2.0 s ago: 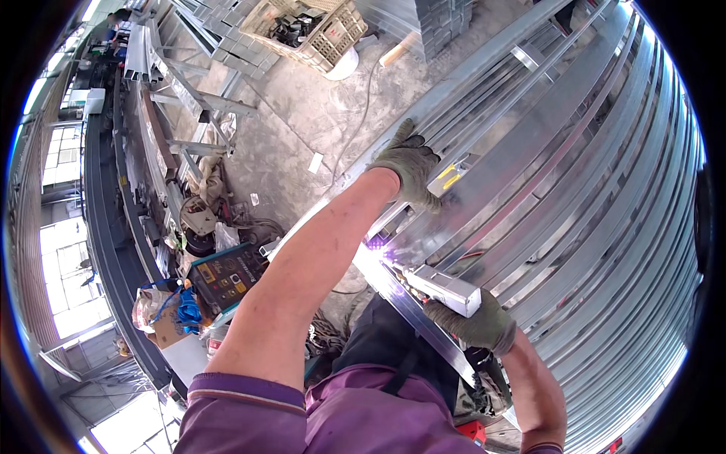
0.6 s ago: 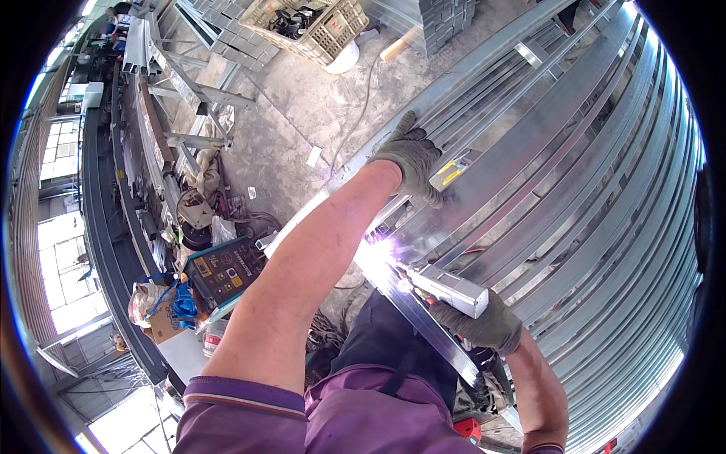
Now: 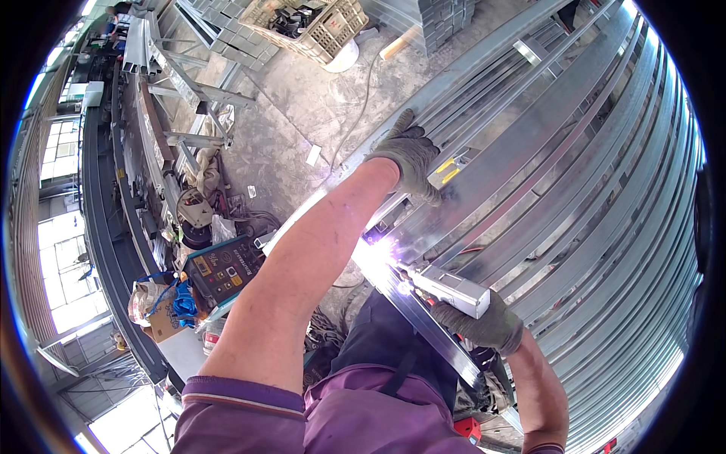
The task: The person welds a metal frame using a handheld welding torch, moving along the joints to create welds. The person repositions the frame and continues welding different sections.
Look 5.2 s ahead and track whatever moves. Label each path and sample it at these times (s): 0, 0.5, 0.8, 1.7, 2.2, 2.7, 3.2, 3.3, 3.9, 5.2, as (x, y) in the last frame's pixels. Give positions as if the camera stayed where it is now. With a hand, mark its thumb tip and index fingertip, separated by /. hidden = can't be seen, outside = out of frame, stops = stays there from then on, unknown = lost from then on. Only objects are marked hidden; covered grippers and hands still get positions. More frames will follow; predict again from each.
silver handheld welding torch: (450, 289) (453, 291) (454, 293) (458, 297) (460, 300) (462, 303) stops
left hand: (436, 203)/(427, 158) (436, 201)/(427, 157) (434, 203)/(427, 157) (434, 202)/(427, 158) (436, 203)/(425, 157) (435, 204)/(424, 156) (434, 204)/(426, 153) (434, 204)/(426, 152) (434, 202)/(425, 154) (440, 191)/(426, 117)
right hand: (435, 315)/(436, 290) (438, 318)/(437, 292) (439, 321)/(438, 296) (442, 326)/(442, 301) (444, 329)/(444, 303) (446, 332)/(445, 307) (449, 333)/(449, 309) (449, 333)/(449, 309) (451, 337)/(451, 314) (453, 332)/(459, 301)

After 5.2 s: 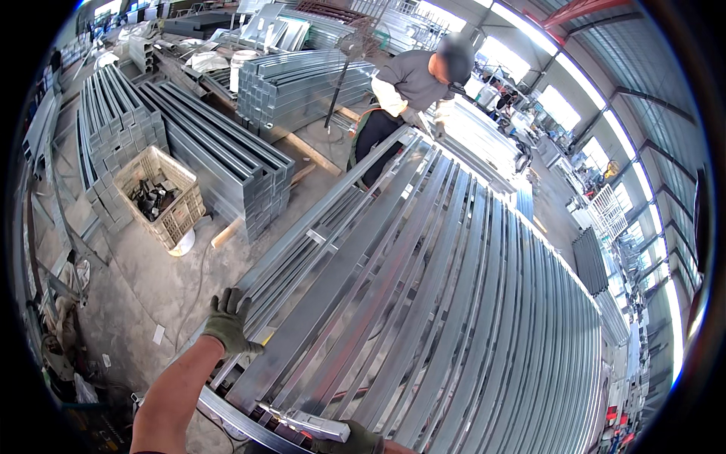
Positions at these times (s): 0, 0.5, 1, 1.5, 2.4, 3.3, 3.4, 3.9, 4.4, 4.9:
silver handheld welding torch: (315, 426) (327, 420) (297, 414) (300, 414) (295, 415) (297, 417) stops
right hand: (316, 446)/(310, 426) (329, 442)/(321, 427) (296, 437)/(290, 423) (298, 438)/(289, 422) (294, 438)/(285, 425) (295, 438)/(289, 427) stops

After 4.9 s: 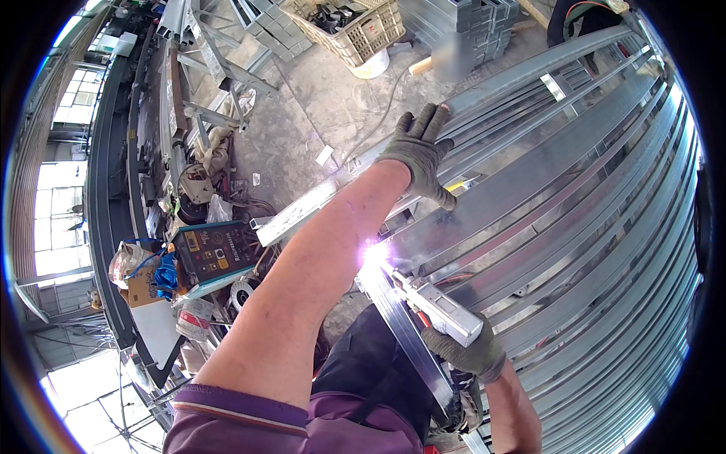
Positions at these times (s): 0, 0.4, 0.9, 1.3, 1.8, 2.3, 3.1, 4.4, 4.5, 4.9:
silver handheld welding torch: (445, 312) (445, 314) (447, 316) (447, 317) (448, 319) (448, 322) (450, 329) (452, 332) (452, 331) (456, 338)
right hand: (425, 338)/(428, 319) (425, 340)/(428, 321) (428, 341)/(430, 322) (427, 343)/(431, 325) (428, 347)/(432, 326) (429, 350)/(433, 330) (431, 355)/(436, 334) (434, 356)/(438, 336) stops

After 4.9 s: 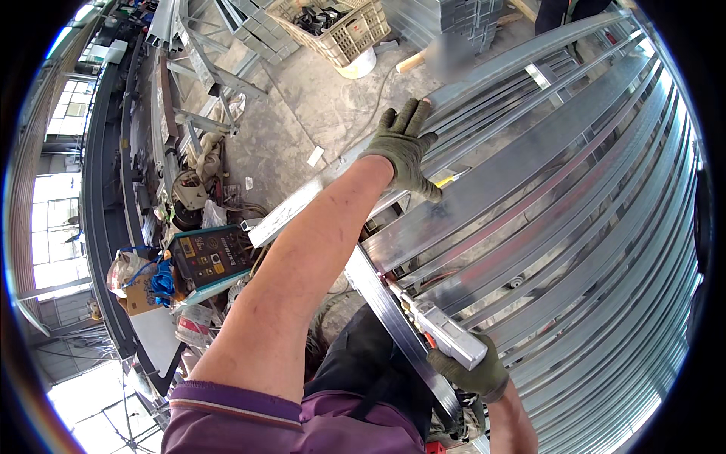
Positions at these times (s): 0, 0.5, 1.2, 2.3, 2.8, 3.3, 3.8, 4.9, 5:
silver handheld welding torch: (450, 336) (455, 337) (445, 325) (445, 327) (444, 327) (460, 356) (505, 398) outside outside
right hand: (431, 361)/(437, 339) (432, 363)/(439, 343) (426, 355)/(430, 332) (426, 354)/(429, 330) (425, 350)/(429, 331) (445, 378)/(459, 357) (479, 402)/(500, 385) outside outside

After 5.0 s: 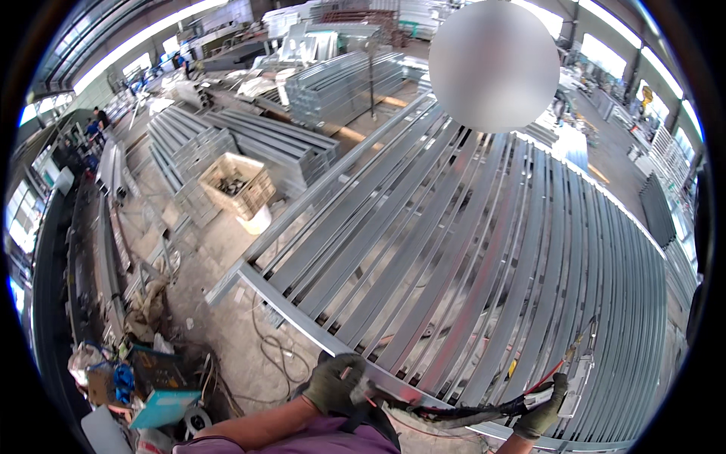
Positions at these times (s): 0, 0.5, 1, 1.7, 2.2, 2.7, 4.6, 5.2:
silver handheld welding torch: (579, 380) (560, 349) (464, 287) (382, 310) (434, 293) (433, 291) (344, 301) (338, 305)
left hand: (363, 371)/(363, 363) (318, 356)/(311, 344) (302, 281)/(297, 259) (316, 285)/(317, 285) (349, 300)/(310, 276) (346, 300)/(312, 279) (324, 283)/(317, 244) (325, 283)/(317, 243)
right hand: (563, 377)/(556, 378) (539, 353)/(531, 352) (438, 302)/(442, 305) (370, 328)/(371, 323) (421, 312)/(424, 308) (423, 308)/(427, 308) (334, 312)/(334, 315) (329, 318)/(328, 318)

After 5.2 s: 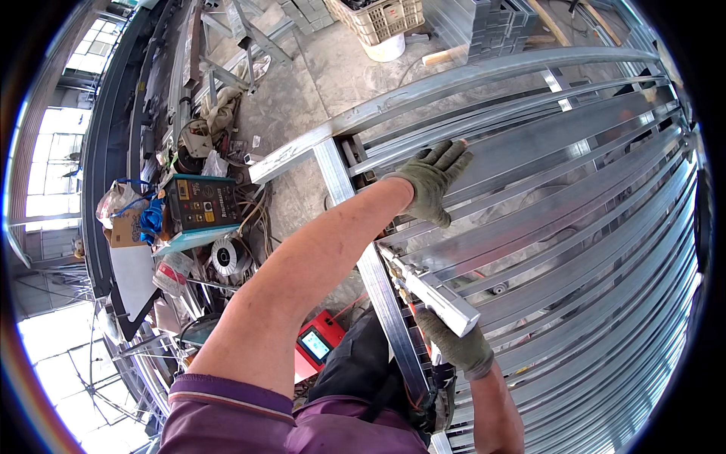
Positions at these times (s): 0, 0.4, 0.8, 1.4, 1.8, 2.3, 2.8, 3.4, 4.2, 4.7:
silver handheld welding torch: (442, 301) (439, 302) (438, 304) (439, 307) (439, 308) (439, 314) (527, 352) (503, 359) (446, 318) (443, 316)
right hand: (417, 321)/(416, 306) (415, 321)/(414, 304) (413, 325)/(414, 306) (414, 329)/(415, 309) (415, 333)/(415, 312) (414, 337)/(417, 317) (501, 360)/(498, 358) (476, 374)/(477, 366) (425, 338)/(422, 321) (422, 339)/(421, 318)

